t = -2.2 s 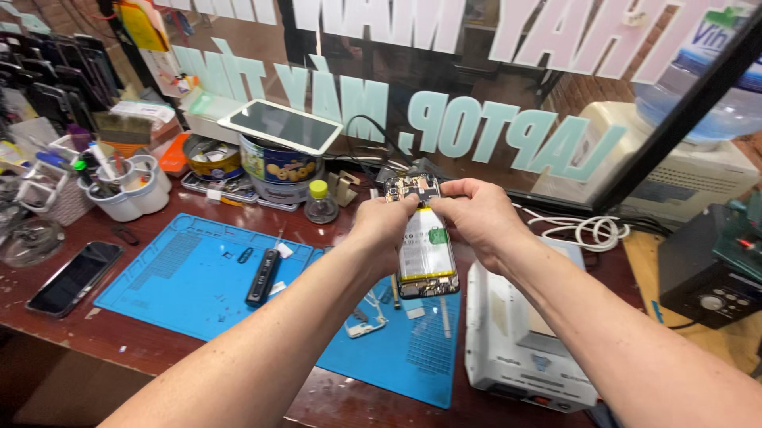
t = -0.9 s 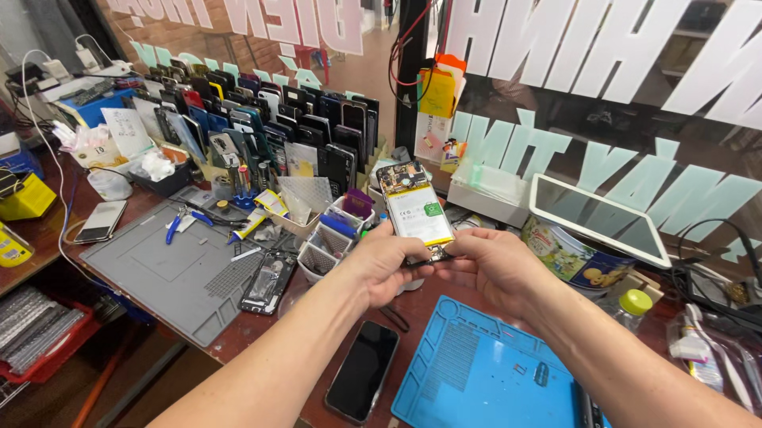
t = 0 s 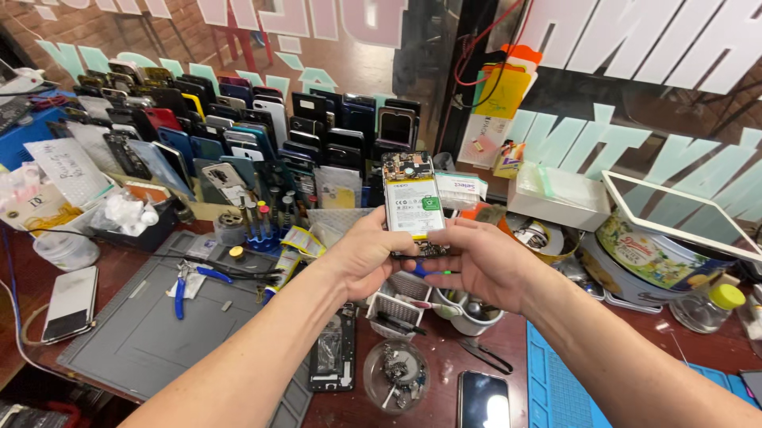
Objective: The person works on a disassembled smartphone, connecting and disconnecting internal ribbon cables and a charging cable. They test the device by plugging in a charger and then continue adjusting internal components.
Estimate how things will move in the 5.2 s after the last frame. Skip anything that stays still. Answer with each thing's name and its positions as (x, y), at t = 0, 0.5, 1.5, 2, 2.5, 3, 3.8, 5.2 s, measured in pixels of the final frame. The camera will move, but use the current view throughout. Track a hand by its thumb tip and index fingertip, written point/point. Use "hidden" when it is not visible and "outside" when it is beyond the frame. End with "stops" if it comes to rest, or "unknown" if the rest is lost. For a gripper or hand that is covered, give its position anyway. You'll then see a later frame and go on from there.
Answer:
disassembled smartphone with exposed battery: (413, 203) (301, 175) (249, 156) (168, 116) (1, 119) outside (44, 131) (51, 143)
black multi-head charging cable: (198, 260) (198, 260) (222, 251) (138, 254) (96, 245) (52, 245) outside outside
left hand: (414, 246)/(417, 212) (273, 171)/(294, 190) (270, 262)/(277, 262) (167, 172)/(167, 177) outside outside outside/(4, 181) (9, 176)/(21, 181)
right hand: (434, 235)/(426, 230) (313, 196)/(306, 196) (242, 177)/(248, 176) (160, 142)/(164, 142) outside/(2, 136) outside (34, 143)/(47, 148) (39, 163)/(47, 160)

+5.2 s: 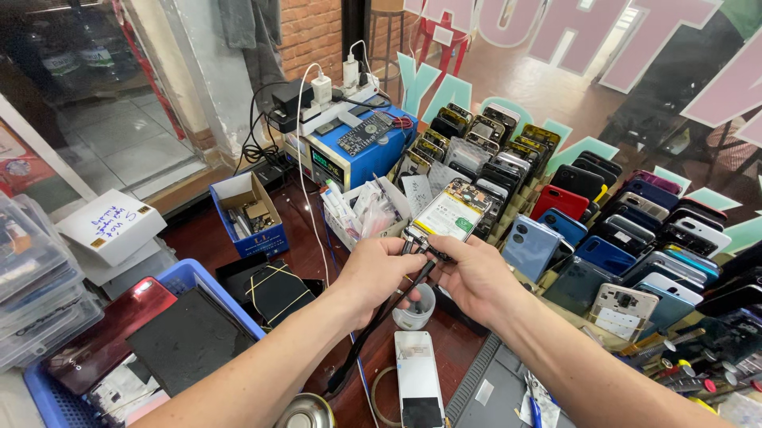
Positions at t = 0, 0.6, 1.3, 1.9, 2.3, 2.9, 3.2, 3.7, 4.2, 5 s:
disassembled smartphone with exposed battery: (450, 218) (448, 210) (430, 208) (407, 208) (388, 207) (384, 209) (377, 222) (324, 248) (292, 265) (253, 265)
black multi-head charging cable: (345, 364) (335, 370) (356, 368) (370, 376) (386, 374) (435, 373) (440, 382) (430, 389) (423, 392) (378, 389)
left hand: (425, 259)/(427, 265) (420, 255)/(414, 262) (402, 224)/(411, 224) (406, 229)/(411, 219) (399, 229)/(397, 217) (399, 231)/(397, 217) (382, 233)/(383, 225) (333, 254)/(335, 245) (299, 267)/(307, 259) (262, 260)/(277, 254)
right hand: (436, 240)/(431, 231) (432, 237)/(429, 228) (425, 234)/(414, 228) (427, 231)/(417, 234) (419, 248)/(422, 237) (418, 248)/(417, 236) (414, 248)/(404, 244) (372, 267)/(359, 259) (344, 272)/(333, 270) (296, 272)/(292, 273)

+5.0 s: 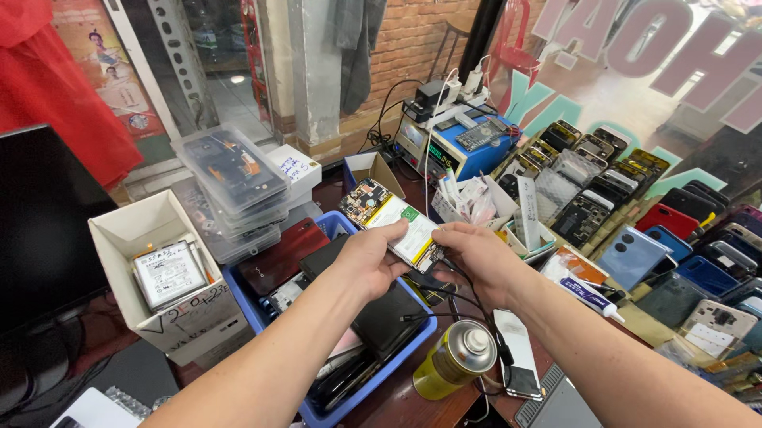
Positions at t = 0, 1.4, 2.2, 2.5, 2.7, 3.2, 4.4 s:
left hand: (402, 222)/(408, 221) (421, 236)/(423, 229) (418, 231)/(426, 228) (420, 226)/(427, 225) (422, 227)/(429, 227) (422, 228)/(429, 228) (367, 183)/(386, 190)
right hand: (436, 236)/(429, 237) (441, 233)/(433, 235) (432, 239)/(429, 217) (412, 269)/(422, 213) (413, 266)/(422, 214) (414, 265)/(421, 216) (431, 242)/(410, 221)

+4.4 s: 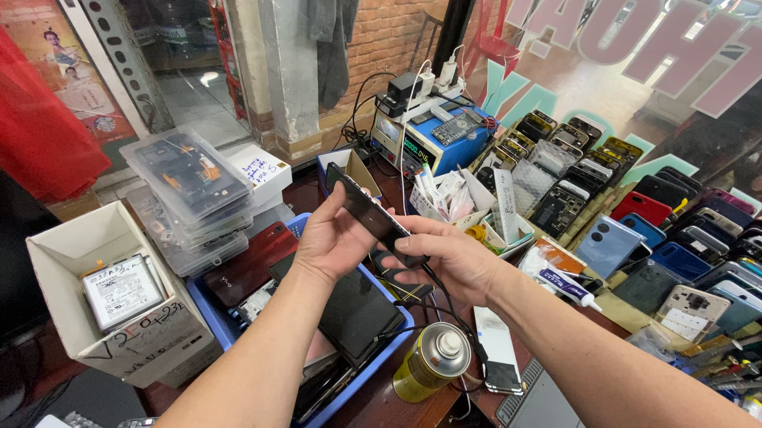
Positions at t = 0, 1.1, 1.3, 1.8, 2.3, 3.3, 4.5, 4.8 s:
disassembled smartphone with exposed battery: (373, 216) (373, 225) (373, 230) (372, 235) (376, 235) (379, 236) (379, 244) (380, 246)
left hand: (337, 184)/(358, 190) (342, 193)/(355, 193) (341, 198)/(355, 198) (342, 202)/(355, 204) (346, 201)/(358, 202) (352, 202)/(363, 203) (352, 204)/(378, 207) (358, 206)/(382, 207)
right hand: (404, 243)/(383, 221) (406, 243)/(383, 234) (402, 250)/(381, 238) (400, 258)/(382, 242) (403, 255)/(384, 242) (407, 255)/(388, 244) (385, 221)/(390, 232) (385, 223)/(392, 233)

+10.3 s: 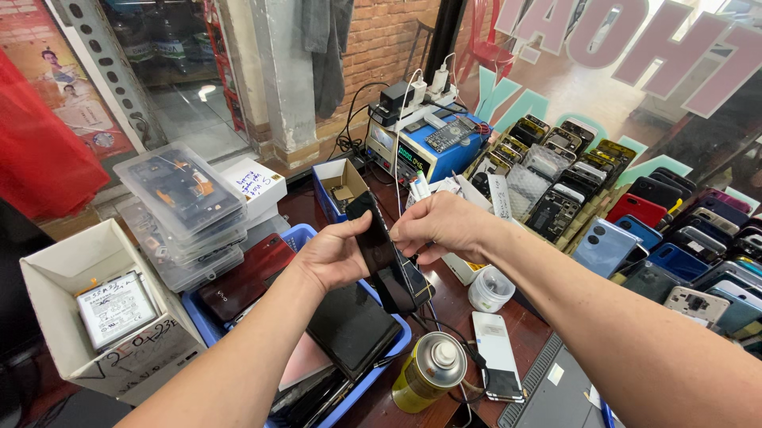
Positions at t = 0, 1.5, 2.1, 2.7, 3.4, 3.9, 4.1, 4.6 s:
disassembled smartphone with exposed battery: (382, 253) (386, 246) (387, 245) (393, 241) (402, 204) (357, 227) (359, 226) (354, 220)
black multi-head charging cable: (474, 354) (477, 355) (474, 355) (472, 350) (482, 348) (459, 321) (461, 322) (462, 332)
left hand: (368, 211)/(387, 218) (373, 204)/(394, 211) (376, 200)/(386, 204) (380, 192)/(392, 201) (394, 196)/(409, 215) (376, 228)/(386, 221) (385, 232)/(391, 226) (394, 240)/(392, 235)
right hand: (395, 236)/(396, 240) (404, 216)/(401, 228) (402, 270)/(404, 262) (403, 255)/(402, 256) (416, 239)/(418, 241) (425, 239)/(421, 237) (415, 255)/(412, 248) (406, 256)/(412, 246)

